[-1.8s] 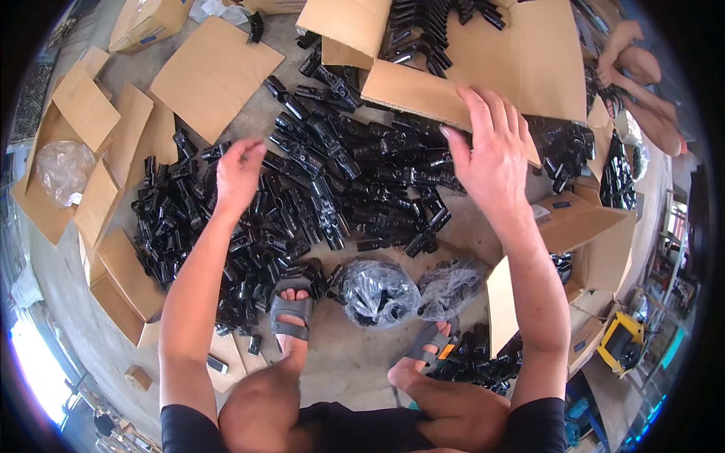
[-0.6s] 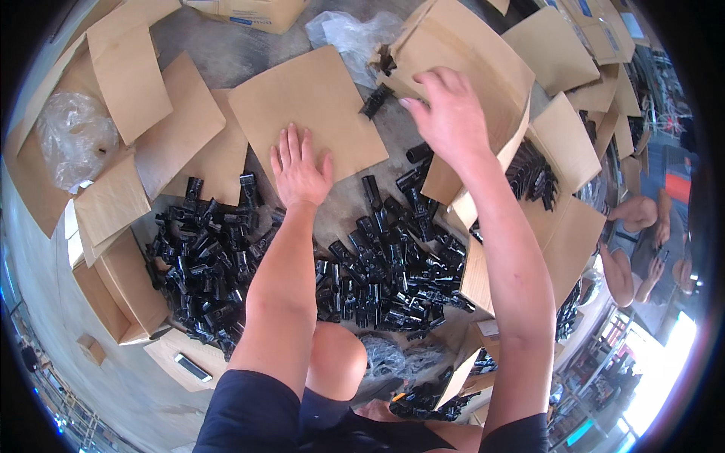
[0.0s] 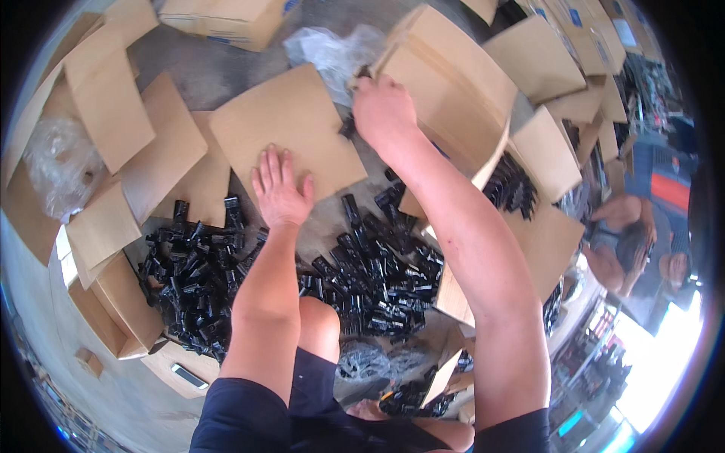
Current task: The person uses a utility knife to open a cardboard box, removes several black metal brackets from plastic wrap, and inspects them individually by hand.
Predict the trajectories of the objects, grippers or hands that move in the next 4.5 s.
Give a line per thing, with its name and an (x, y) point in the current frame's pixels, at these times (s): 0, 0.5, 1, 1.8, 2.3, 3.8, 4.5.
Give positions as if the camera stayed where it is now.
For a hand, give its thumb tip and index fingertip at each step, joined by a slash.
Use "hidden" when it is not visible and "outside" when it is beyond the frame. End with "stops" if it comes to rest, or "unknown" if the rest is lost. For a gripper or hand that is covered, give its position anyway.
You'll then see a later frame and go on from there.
yellow and black utility knife: (387, 395) (387, 395) (387, 395) (391, 389) (500, 432) (414, 37) (452, 43)
left hand: (306, 174)/(285, 149) (297, 160)/(276, 139) (273, 133)/(253, 108) (291, 150)/(274, 124) (296, 165)/(275, 139) (301, 173)/(280, 143) unknown
right hand: (362, 110)/(364, 96) (473, 325)/(474, 320) (463, 422)/(463, 422) (376, 393)/(378, 391) (504, 428)/(504, 421) (414, 44)/(417, 45) (463, 62)/(462, 50)

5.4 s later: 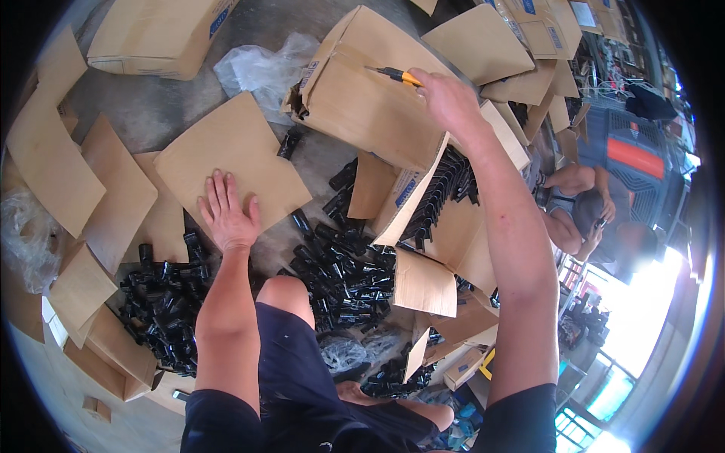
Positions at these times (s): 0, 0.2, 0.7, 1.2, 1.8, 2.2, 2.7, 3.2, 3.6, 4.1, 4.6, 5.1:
yellow and black utility knife: (402, 76) (423, 85) (458, 115) (485, 125) (462, 135) (463, 138) (480, 135) (412, 87) (397, 100) (476, 37) (446, 217) (404, 333)
right hand: (423, 90)/(414, 75) (440, 99)/(431, 83) (473, 126)/(466, 112) (486, 140)/(485, 129) (464, 146)/(465, 138) (467, 148)/(465, 139) (487, 139)/(481, 132) (427, 97)/(429, 94) (410, 123)/(414, 108) (478, 57)/(485, 55) (425, 102)/(433, 86) (518, 300)/(517, 294)

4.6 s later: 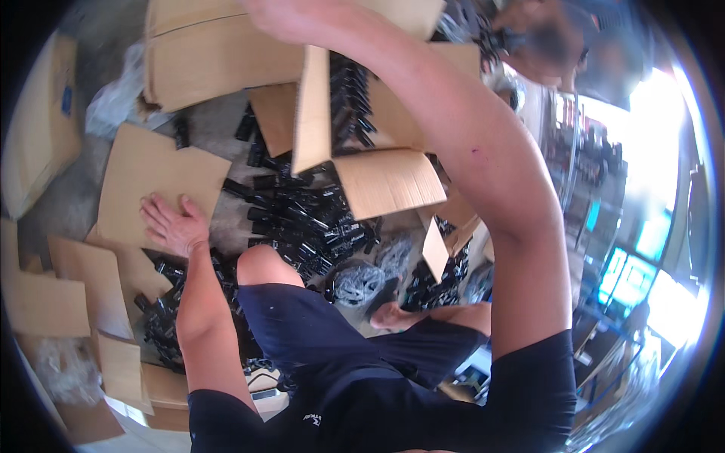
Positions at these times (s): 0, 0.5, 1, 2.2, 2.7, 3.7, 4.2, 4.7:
yellow and black utility knife: (373, 95) (407, 236) (418, 297) (411, 279) stops
taped cardboard box with a torn corner: (215, 51) (215, 51) (215, 51) (215, 51) (227, 29) (230, 47) (219, 39) (211, 43)
open cardboard box with a row of brackets: (368, 108) (368, 108) (368, 108) (398, 100) (400, 95) stops
left hand: (186, 195)/(155, 192) (179, 186)/(151, 184) (156, 185)/(130, 183) (193, 193)/(161, 189) unknown
right hand: (262, 12)/outside (506, 164)/(502, 157) (415, 312)/(413, 310) (341, 84)/(350, 72) (267, 30)/(285, 10) (242, 109)/(250, 72) (149, 77)/(162, 58) (156, 80)/(160, 66)

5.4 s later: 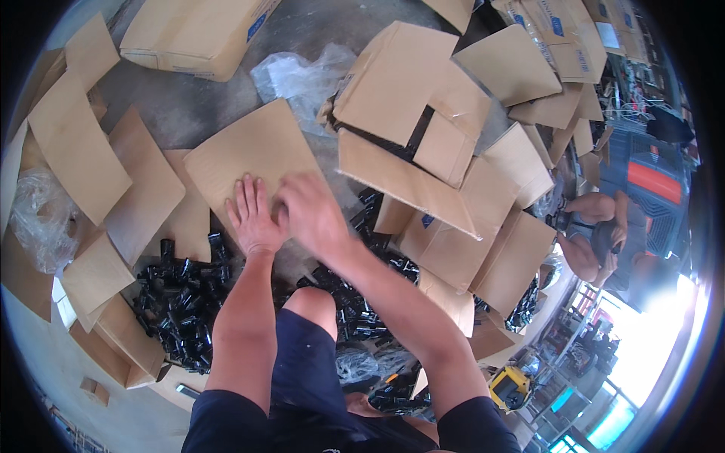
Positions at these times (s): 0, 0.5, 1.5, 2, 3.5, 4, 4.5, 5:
taped cardboard box with a torn corner: (408, 122) (408, 122) (408, 122) (408, 114) (403, 114) (398, 110) (398, 106) (397, 112)
single black metal bracket: (280, 210) (285, 222) (439, 157) hidden hidden hidden hidden (340, 117)
right hand: (299, 203)/(288, 187) (286, 222)/(280, 213) (439, 159)/(434, 137) (365, 99)/(352, 86) (366, 83)/(349, 83) (370, 86)/(351, 91) (356, 123)/(342, 103) (359, 126)/(324, 123)

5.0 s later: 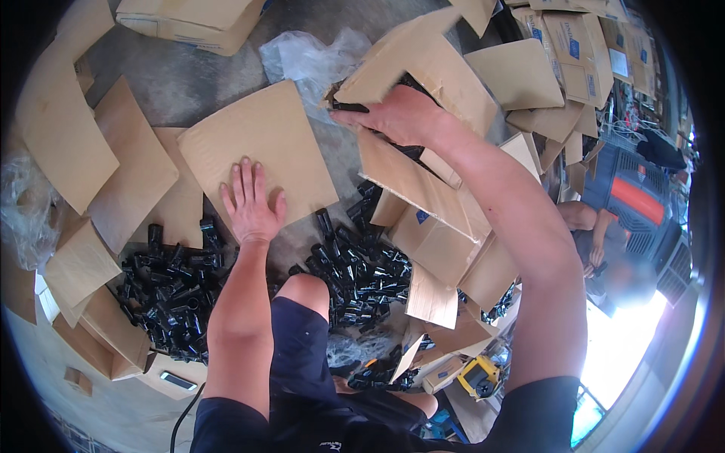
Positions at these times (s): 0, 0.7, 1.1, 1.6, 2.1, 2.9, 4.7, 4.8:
right hand: (369, 120)/(334, 113) (363, 124)/(344, 107) (370, 121)/(353, 95) (387, 130)/(372, 116) (406, 128)/(391, 120) (475, 249)/(479, 231) (383, 114)/(425, 110) (375, 109)/(428, 104)

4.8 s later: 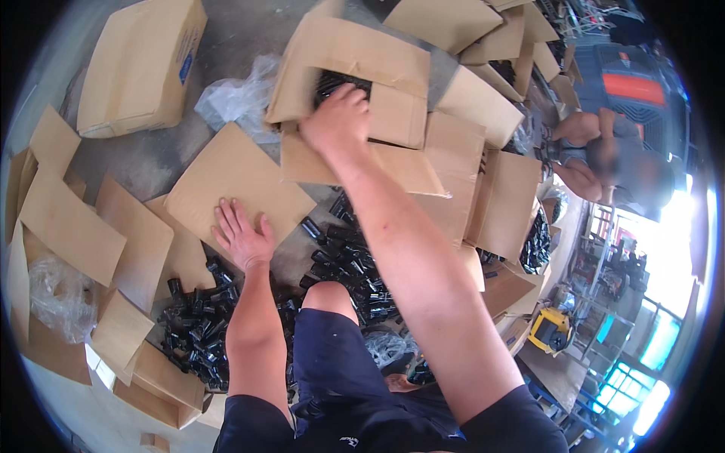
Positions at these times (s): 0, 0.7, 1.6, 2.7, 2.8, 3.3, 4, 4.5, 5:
taped cardboard box with a torn corner: (351, 100) (359, 95) (350, 87) (358, 100) (355, 101) (349, 101) (348, 115) stops
bunch of black metal brackets: hidden hidden (350, 108) (349, 105) (345, 104) (331, 111) (422, 318) (439, 305) (439, 305)
right hand: (310, 111)/(358, 84) (339, 119)/(372, 102) (375, 107)/(376, 106) (343, 115)/(385, 96) (335, 116)/(381, 103) (312, 116)/(360, 110) (420, 334)/(421, 294) (433, 351)/(453, 326) (426, 417)/(429, 405)

